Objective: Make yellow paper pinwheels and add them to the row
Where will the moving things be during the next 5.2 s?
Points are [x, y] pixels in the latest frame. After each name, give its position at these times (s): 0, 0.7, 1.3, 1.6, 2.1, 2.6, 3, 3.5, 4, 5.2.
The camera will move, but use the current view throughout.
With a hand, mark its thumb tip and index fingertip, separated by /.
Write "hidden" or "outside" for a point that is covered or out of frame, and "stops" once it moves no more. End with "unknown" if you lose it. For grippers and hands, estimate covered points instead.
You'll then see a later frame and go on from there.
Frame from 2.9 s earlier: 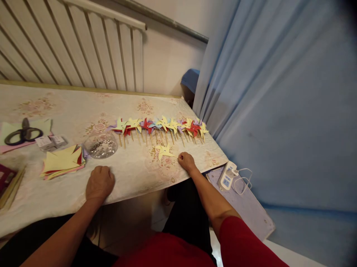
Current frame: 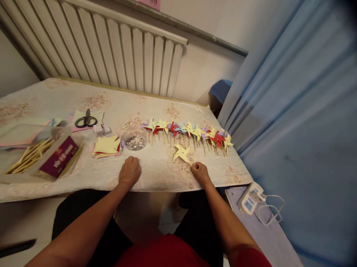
yellow paper pinwheel: [182, 154] [163, 129] stops
right hand: [193, 167]/[193, 169] [165, 148]/[163, 148] [160, 141]/[159, 140] [160, 141]/[159, 141] [160, 141]/[159, 142] [159, 141]/[159, 142] [160, 142]/[160, 142] [161, 142]/[160, 142] [161, 141]/[160, 141] [160, 148]/[160, 147]

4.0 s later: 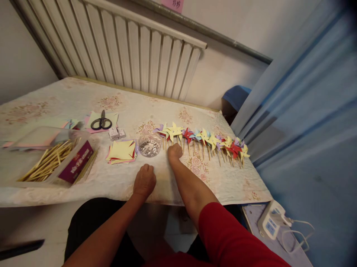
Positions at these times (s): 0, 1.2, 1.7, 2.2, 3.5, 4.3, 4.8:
yellow paper square with slits: [122, 151] [122, 151] [122, 151] [122, 151] [124, 149] [113, 146] [146, 159]
left hand: [151, 173]/[153, 173] [151, 172]/[153, 172] [151, 172]/[153, 172] [143, 168]/[144, 171] [128, 151]/[130, 152] [104, 141]/[107, 141] [141, 155]/[143, 157]
right hand: [174, 147]/[173, 147] [174, 154]/[173, 153] [166, 172]/[165, 173] [163, 173]/[164, 174] [162, 174]/[163, 174] [163, 174]/[163, 174] [186, 177]/[184, 179]

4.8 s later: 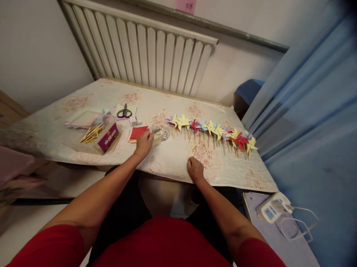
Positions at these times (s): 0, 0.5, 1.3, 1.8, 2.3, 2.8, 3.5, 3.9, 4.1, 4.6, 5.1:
yellow paper square with slits: [156, 139] [167, 153] [169, 154] [169, 155] [169, 154] [169, 155] [167, 155] [169, 157] [171, 158] stops
left hand: [152, 136]/[154, 138] [173, 167]/[176, 163] [173, 160]/[174, 151] [172, 161]/[171, 152] [171, 161]/[169, 151] [173, 161]/[167, 148] [158, 150]/[158, 151] [162, 155]/[161, 153] [162, 156]/[162, 154] [165, 155]/[166, 154] [165, 156]/[165, 154]

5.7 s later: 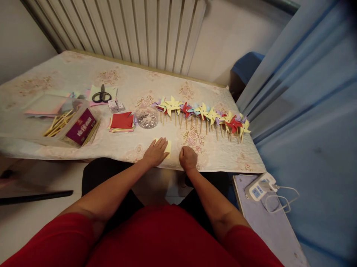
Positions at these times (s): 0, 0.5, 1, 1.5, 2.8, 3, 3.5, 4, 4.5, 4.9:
left hand: [168, 152]/[168, 142] [168, 152]/[168, 142] [169, 152]/[168, 142] [168, 152]/[168, 142] [165, 154]/[163, 142] [165, 154]/[161, 142] stops
right hand: [184, 150]/[183, 152] [174, 153]/[166, 147] [173, 151]/[169, 144] [175, 149]/[173, 139] [173, 151]/[169, 142] [173, 151]/[169, 142] [172, 147]/[170, 142] [169, 149]/[170, 142] [169, 150]/[169, 142] [173, 150]/[170, 142]

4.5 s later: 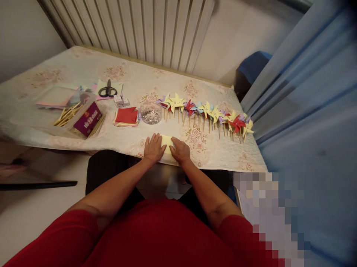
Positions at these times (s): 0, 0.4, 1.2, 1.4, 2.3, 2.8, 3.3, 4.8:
left hand: [165, 144]/[162, 137] [165, 146]/[162, 136] [165, 146]/[162, 136] [165, 146]/[162, 136] [165, 146]/[163, 136] [161, 146]/[162, 138] [158, 147]/[162, 138] [157, 147]/[162, 138]
right hand: [171, 146]/[171, 138] [175, 146]/[172, 138] [163, 153]/[165, 141] [163, 152]/[166, 140] [160, 158]/[162, 142] stops

